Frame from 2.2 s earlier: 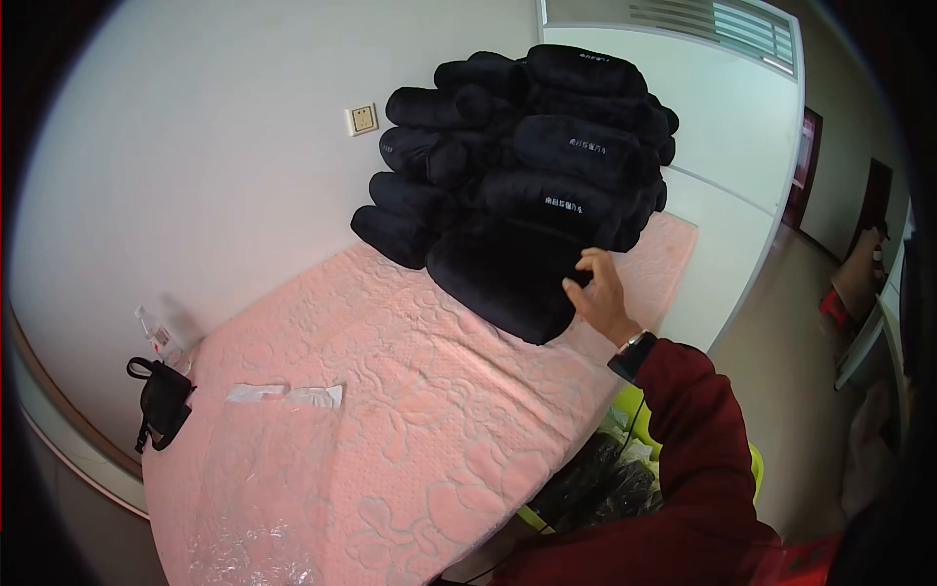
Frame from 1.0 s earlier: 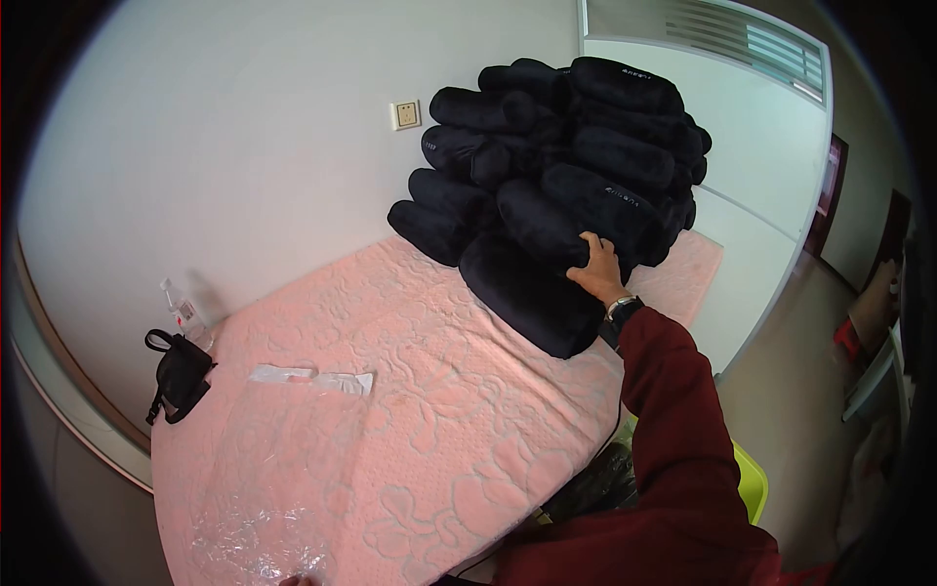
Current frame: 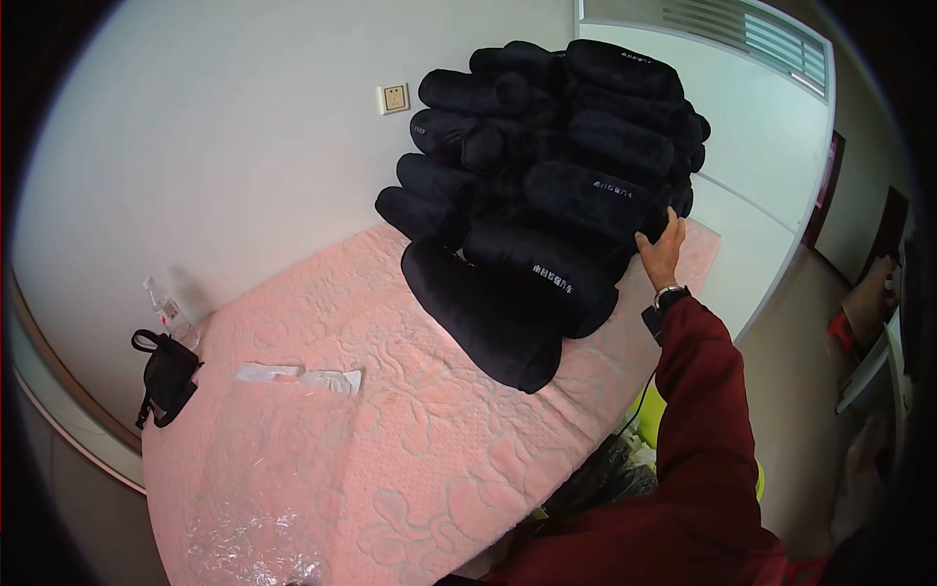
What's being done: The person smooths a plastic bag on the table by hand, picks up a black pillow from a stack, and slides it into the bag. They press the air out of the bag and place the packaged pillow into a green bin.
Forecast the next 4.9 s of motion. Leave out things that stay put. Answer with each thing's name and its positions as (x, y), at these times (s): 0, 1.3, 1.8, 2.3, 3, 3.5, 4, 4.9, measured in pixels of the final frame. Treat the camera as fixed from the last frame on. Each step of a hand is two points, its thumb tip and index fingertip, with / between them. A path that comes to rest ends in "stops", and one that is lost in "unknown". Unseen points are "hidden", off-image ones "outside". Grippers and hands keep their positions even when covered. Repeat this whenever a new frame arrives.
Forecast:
black pillow with white lettering: (593, 201) (505, 202) (246, 488) outside outside (204, 581) stops
clear plastic bag: (275, 472) (275, 472) (275, 472) (274, 518) (279, 510) (269, 529) (269, 529) (278, 520)
right hand: (639, 231)/(667, 209) (568, 253)/(550, 243) (349, 576)/(311, 531) outside (386, 562)/(375, 565) outside unknown

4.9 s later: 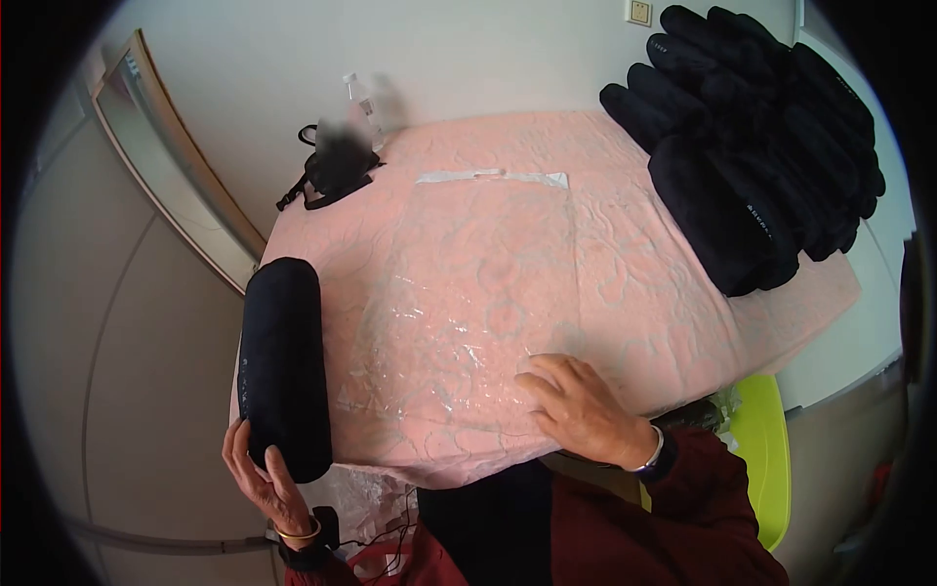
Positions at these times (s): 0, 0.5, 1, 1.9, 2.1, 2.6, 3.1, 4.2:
black pillow with white lettering: (284, 366) (277, 368) (276, 371) (276, 371) (276, 371) (287, 367) (338, 349) (499, 364)
clear plastic bag: (471, 300) (476, 307) (484, 312) (485, 319) (491, 314) (517, 240) stops
left hand: (269, 446)/(237, 419) (300, 447)/(237, 415) (549, 449)/(516, 381) (406, 427)/(351, 386) (402, 446)/(363, 404) (308, 438)/(246, 404) (283, 465)/(248, 425) (452, 453)/(422, 340)
right hand: (540, 408)/(518, 384) (582, 387)/(578, 381) (543, 410)/(536, 349) (555, 428)/(554, 366) (564, 422)/(555, 379) (552, 420)/(541, 392) (569, 399)/(565, 360) (573, 393)/(551, 294)

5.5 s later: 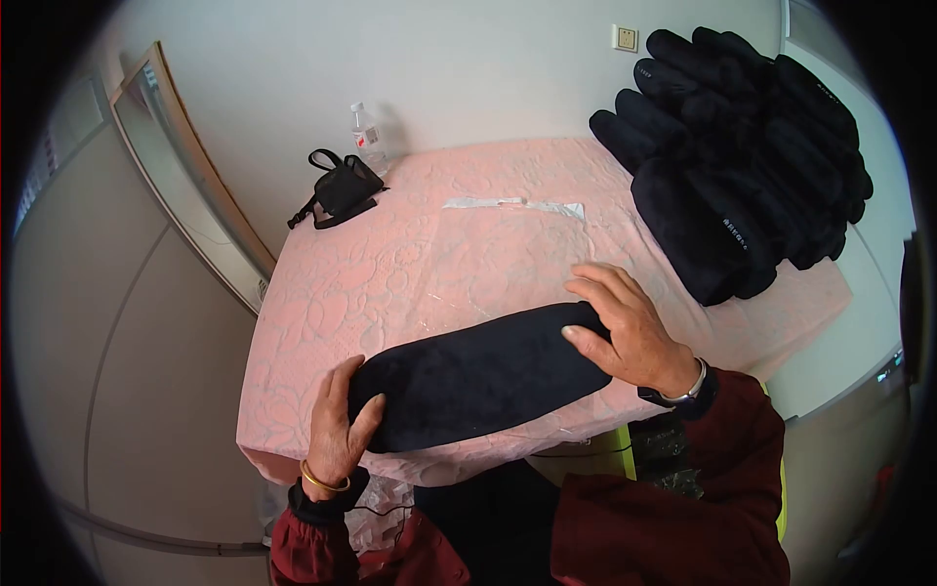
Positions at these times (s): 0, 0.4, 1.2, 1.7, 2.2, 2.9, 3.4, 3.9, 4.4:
black pillow with white lettering: (480, 378) (467, 358) (472, 351) (489, 368) (477, 364) (485, 365) (477, 371) (467, 380) (486, 411)
left hand: (391, 403)/(365, 358) (471, 419)/(425, 332) (412, 416)/(379, 338) (379, 405)/(374, 366) (479, 425)/(453, 346) (425, 436)/(415, 341) (412, 440)/(375, 361) (350, 423)/(374, 390) (404, 442)/(436, 418)
right hand: (565, 337)/(567, 287) (511, 403)/(485, 326) (556, 369)/(545, 287) (585, 304)/(581, 286) (503, 409)/(481, 334) (556, 380)/(523, 304) (567, 383)/(545, 294) (580, 364)/(542, 328) (552, 338)/(514, 335)

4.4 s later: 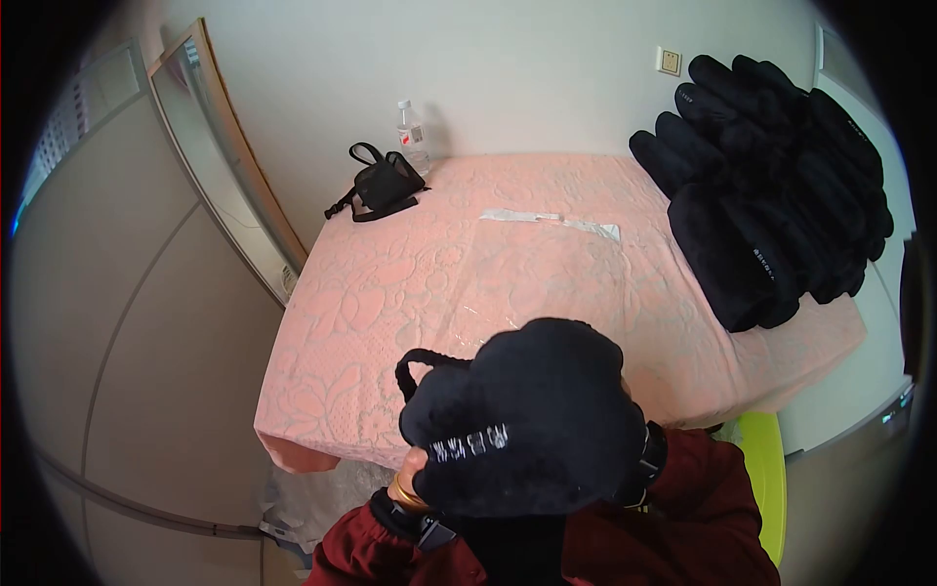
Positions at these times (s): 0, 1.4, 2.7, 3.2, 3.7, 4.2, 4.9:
black pillow with white lettering: (520, 418) (511, 377) (399, 388) (416, 444) (407, 453) (413, 420) (523, 355)
clear plastic bag: (539, 281) (539, 281) (539, 281) (530, 329) (531, 329) (527, 343) (542, 354)
left hand: (437, 442)/(469, 421) (425, 412)/(449, 402) (329, 469)/(341, 443) (316, 504)/(345, 474) (309, 522)/(328, 485) (321, 483)/(336, 456) (430, 438)/(449, 427)
right hand: (593, 350)/(555, 344) (555, 385)/(561, 379) (575, 428)/(587, 414) (561, 411)/(562, 402) (534, 386)/(535, 384) (478, 422)/(476, 418) (430, 483)/(442, 473)

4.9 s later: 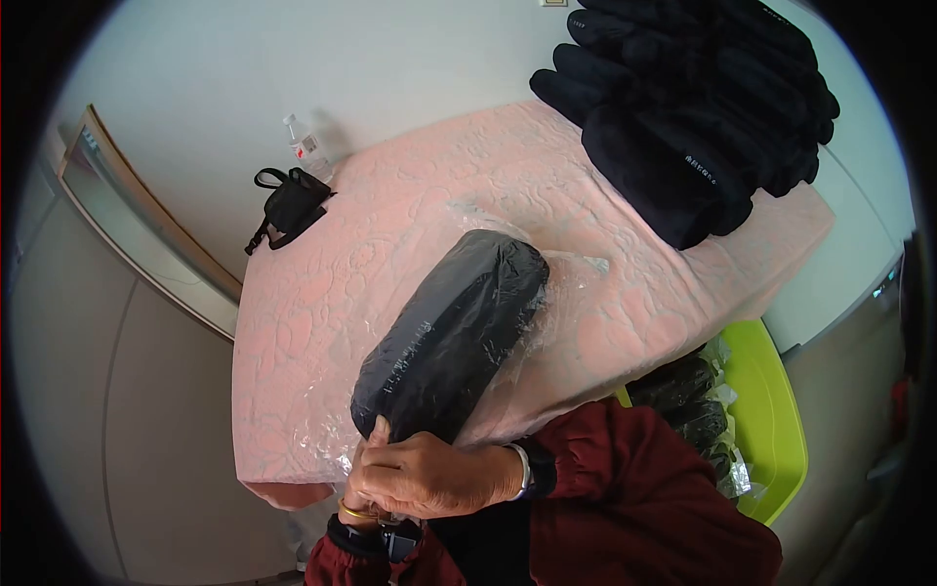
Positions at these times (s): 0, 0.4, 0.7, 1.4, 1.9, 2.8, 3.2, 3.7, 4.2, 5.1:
black pillow with white lettering: (451, 337) (459, 334) (451, 343) (437, 352) (426, 351) (425, 351) (427, 359) (444, 382) (428, 374) (427, 366)
clear plastic bag: (454, 337) (454, 332) (447, 347) (430, 361) (416, 354) (422, 353) (425, 358) (441, 370) (433, 378) (405, 337)
left hand: (382, 447)/(399, 431) (399, 429)/(406, 396) (394, 413)/(408, 386) (379, 407)/(396, 380) (339, 430)/(345, 401) (329, 456)/(330, 459) (288, 421)/(294, 413) (331, 430)/(325, 426) (284, 421)/(254, 398) (407, 447)/(363, 341)
right hand: (371, 500)/(377, 488) (404, 501)/(385, 491) (481, 373)/(469, 321) (493, 345)/(466, 267) (474, 358)/(458, 272) (502, 366)/(475, 283) (499, 384)/(474, 301) (504, 387)/(479, 299) (513, 396)/(482, 288) (519, 415)/(464, 313)

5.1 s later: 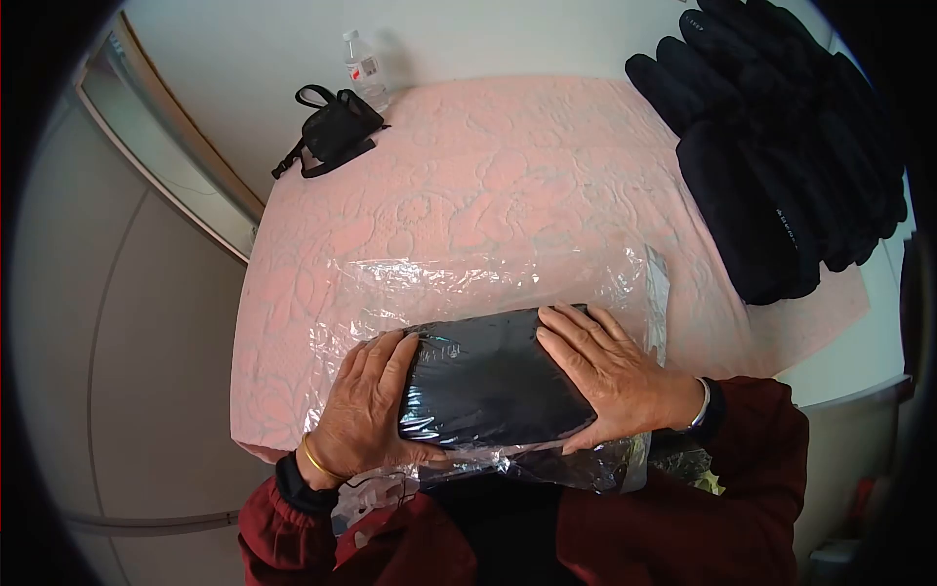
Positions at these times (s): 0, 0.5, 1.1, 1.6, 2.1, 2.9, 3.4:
black pillow with white lettering: (486, 381) (491, 377) (530, 375) (524, 374) (498, 353) (540, 348) (621, 354)
clear plastic bag: (486, 366) (492, 363) (538, 363) (539, 359) (509, 343) (559, 351) (631, 334)
left hand: (443, 462)/(414, 337) (420, 458)/(402, 339) (441, 468)/(413, 366) (420, 476)/(406, 364) (432, 453)/(396, 363) (471, 454)/(430, 376) (511, 471)/(515, 443)
right hand: (568, 448)/(544, 331) (569, 442)/(545, 327) (558, 428)/(533, 324) (566, 433)/(540, 338) (593, 385)/(605, 317) (595, 439)/(598, 388) (623, 481)/(601, 409)

